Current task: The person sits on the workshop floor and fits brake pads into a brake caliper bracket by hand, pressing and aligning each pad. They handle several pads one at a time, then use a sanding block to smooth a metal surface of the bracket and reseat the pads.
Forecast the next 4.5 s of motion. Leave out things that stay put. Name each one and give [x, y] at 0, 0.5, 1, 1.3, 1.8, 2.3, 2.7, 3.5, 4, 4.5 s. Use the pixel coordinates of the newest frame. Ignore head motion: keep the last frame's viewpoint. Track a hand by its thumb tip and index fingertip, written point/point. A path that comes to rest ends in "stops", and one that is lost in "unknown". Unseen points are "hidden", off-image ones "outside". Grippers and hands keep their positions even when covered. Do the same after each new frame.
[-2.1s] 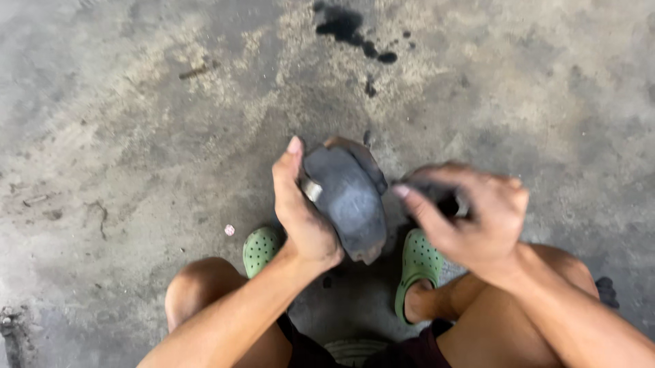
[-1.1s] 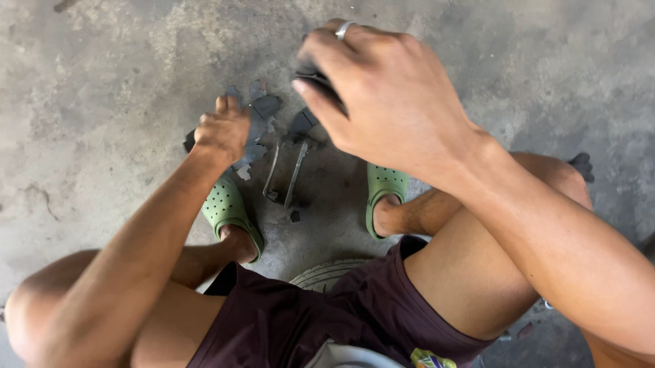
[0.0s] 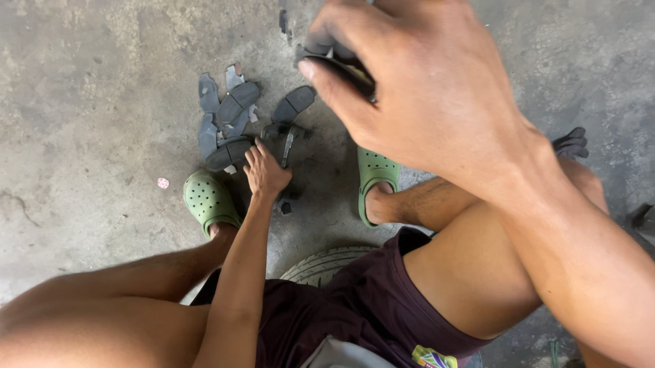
metal brake caliper bracket: [283, 158] [285, 161] [270, 228] [253, 244] [243, 257] [286, 250] [280, 247] [284, 241] [269, 247] [241, 261]
dark folded sandpaper block: [338, 66] [310, 32] [318, 105] [292, 180] [280, 220] [298, 182] [274, 182] [273, 196] [274, 207] [283, 213]
left hand: [295, 165]/[252, 134] [293, 158]/[285, 135] [285, 227]/[281, 162] [267, 236]/[273, 176] [252, 253]/[248, 190] [292, 247]/[269, 197] [284, 249]/[280, 202] [292, 242]/[283, 200] [282, 242]/[267, 191] [240, 244]/[252, 190]
right hand: [318, 71]/[337, 54] [315, 44]/[318, 9] [301, 121]/[301, 102] [277, 191]/[267, 167] [264, 223]/[267, 210] [279, 198]/[289, 189] [257, 193]/[259, 174] [244, 208]/[247, 195] [253, 216]/[246, 193] [272, 237]/[243, 189]

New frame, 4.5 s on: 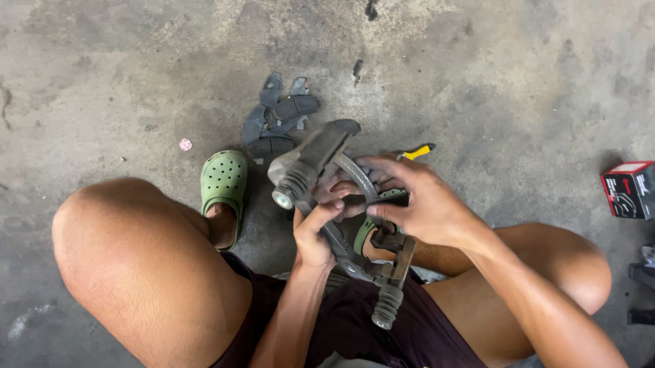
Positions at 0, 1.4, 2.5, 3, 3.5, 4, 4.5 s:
metal brake caliper bracket: [350, 218] [301, 197] [305, 190] [303, 192] [302, 195] [305, 193] [310, 182]
dark folded sandpaper block: [389, 194] [389, 208] [413, 173] [382, 220] [367, 211] [367, 213] [385, 199]
left hand: [334, 209]/[351, 172] [298, 198]/[317, 158] [297, 194]/[308, 165] [304, 191]/[309, 188] [305, 192]/[294, 190] [307, 190]/[278, 175] [324, 189]/[293, 165]
right hand: [369, 212]/[361, 164] [364, 216]/[368, 217] [403, 171]/[413, 153] [370, 223]/[368, 212] [359, 226]/[355, 208] [359, 235]/[350, 218] [377, 201]/[379, 189]

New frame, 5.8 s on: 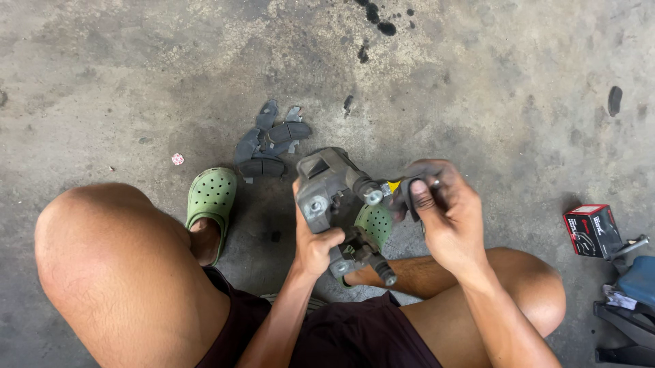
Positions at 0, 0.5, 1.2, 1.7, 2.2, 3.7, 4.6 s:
metal brake caliper bracket: [336, 210] [330, 195] [332, 191] [331, 190] [330, 188] [350, 204] [366, 223]
dark folded sandpaper block: [418, 194] [418, 209] [414, 220] [427, 225] [430, 223] [435, 217] [429, 232]
left hand: [339, 235]/[317, 178] [339, 225]/[285, 172] [330, 223]/[281, 165] [332, 220]/[285, 162] [330, 218]/[283, 160] [347, 236]/[315, 168] [349, 259]/[355, 179]
right hand: [417, 185]/[411, 181] [395, 206]/[395, 203] [395, 222]/[409, 200] [402, 220]/[415, 205] [405, 216]/[409, 217] [409, 235]/[413, 201] [405, 287]/[398, 177]

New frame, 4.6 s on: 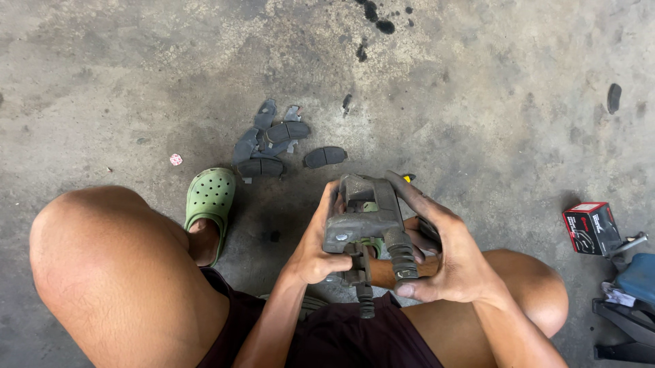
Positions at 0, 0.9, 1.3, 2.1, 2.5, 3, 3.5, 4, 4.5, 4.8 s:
metal brake caliper bracket: [364, 225] [359, 228] [358, 229] [358, 230] [357, 232] [351, 227] [283, 213] stops
dark folded sandpaper block: [427, 234] [415, 236] [415, 234] [413, 235] [410, 235] [408, 224] [384, 243] [364, 259] [366, 258] [367, 254]
left hand: [348, 260]/[354, 180] [345, 265]/[353, 185] [343, 266]/[346, 182] [340, 266]/[343, 182] [339, 265]/[341, 182] [337, 256]/[349, 191] [280, 230]/[274, 174] [273, 233]/[265, 166] stops
right hand: [404, 289]/[396, 179] [388, 293]/[388, 180] [383, 279]/[386, 182] [379, 276]/[386, 180] [380, 286]/[384, 177] [375, 259]/[385, 171] [339, 312]/[351, 202] [335, 303]/[349, 212] [339, 302]/[354, 218] [335, 296]/[349, 215]

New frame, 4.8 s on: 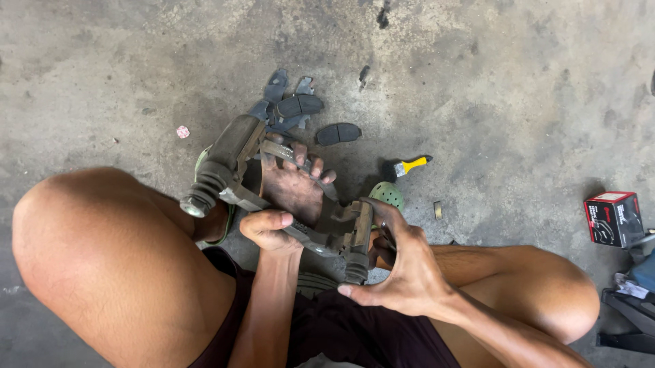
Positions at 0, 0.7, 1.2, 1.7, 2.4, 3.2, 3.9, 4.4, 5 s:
metal brake caliper bracket: [289, 196] [291, 194] [290, 193] [291, 193] [355, 208] [369, 224] [367, 223] [366, 224] [288, 205]
dark folded sandpaper block: [383, 245] [383, 244] [380, 242] [383, 243] [419, 223] [431, 234] [429, 235] [426, 231] [401, 248]
left hand: [285, 220]/[278, 146] [286, 214]/[279, 141] [281, 208]/[276, 139] [284, 211]/[279, 145] [337, 240]/[333, 156] [345, 251]/[358, 165] [345, 253]/[357, 165] [346, 250]/[357, 166] [293, 234]/[276, 162]
right hand: [347, 288]/[365, 202] [353, 286]/[366, 192] [350, 295]/[368, 185] [352, 279]/[364, 190] [383, 292]/[403, 157] [389, 296]/[396, 171] [384, 293]/[397, 174] [382, 286]/[396, 169] [375, 309]/[385, 192]

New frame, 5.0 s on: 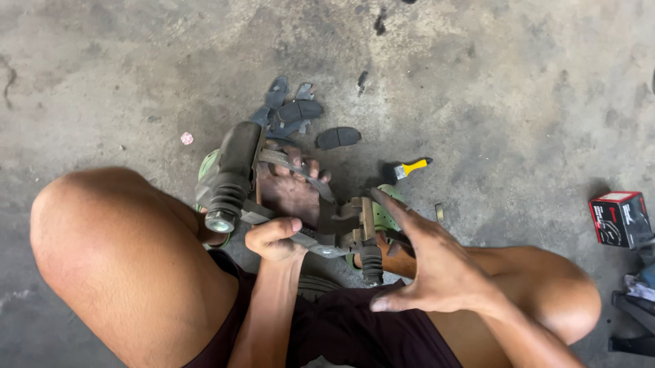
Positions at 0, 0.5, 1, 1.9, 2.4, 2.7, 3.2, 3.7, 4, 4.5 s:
metal brake caliper bracket: [289, 202] [286, 205] [283, 203] [304, 193] [329, 183] [331, 188] [332, 193] [332, 196] [338, 194] [341, 195]
dark folded sandpaper block: [399, 243] [398, 249] [394, 249] [418, 207] [386, 192] [363, 193] [357, 206] [353, 217] [349, 224] [394, 169]
left hand: [294, 231]/[276, 161] [299, 234]/[272, 159] [291, 229]/[273, 153] [294, 201]/[308, 164] [308, 187]/[336, 176] [315, 190]/[341, 182] [324, 192]/[345, 186] stops
right hand: [376, 304]/[382, 189] [369, 299]/[377, 201] [371, 309]/[380, 200] [397, 213]/[409, 206] [379, 198]/[384, 182] [353, 195]/[357, 185] [351, 208]/[350, 197] [345, 208]/[344, 195] [354, 219]/[347, 208] [375, 176]/[373, 168]

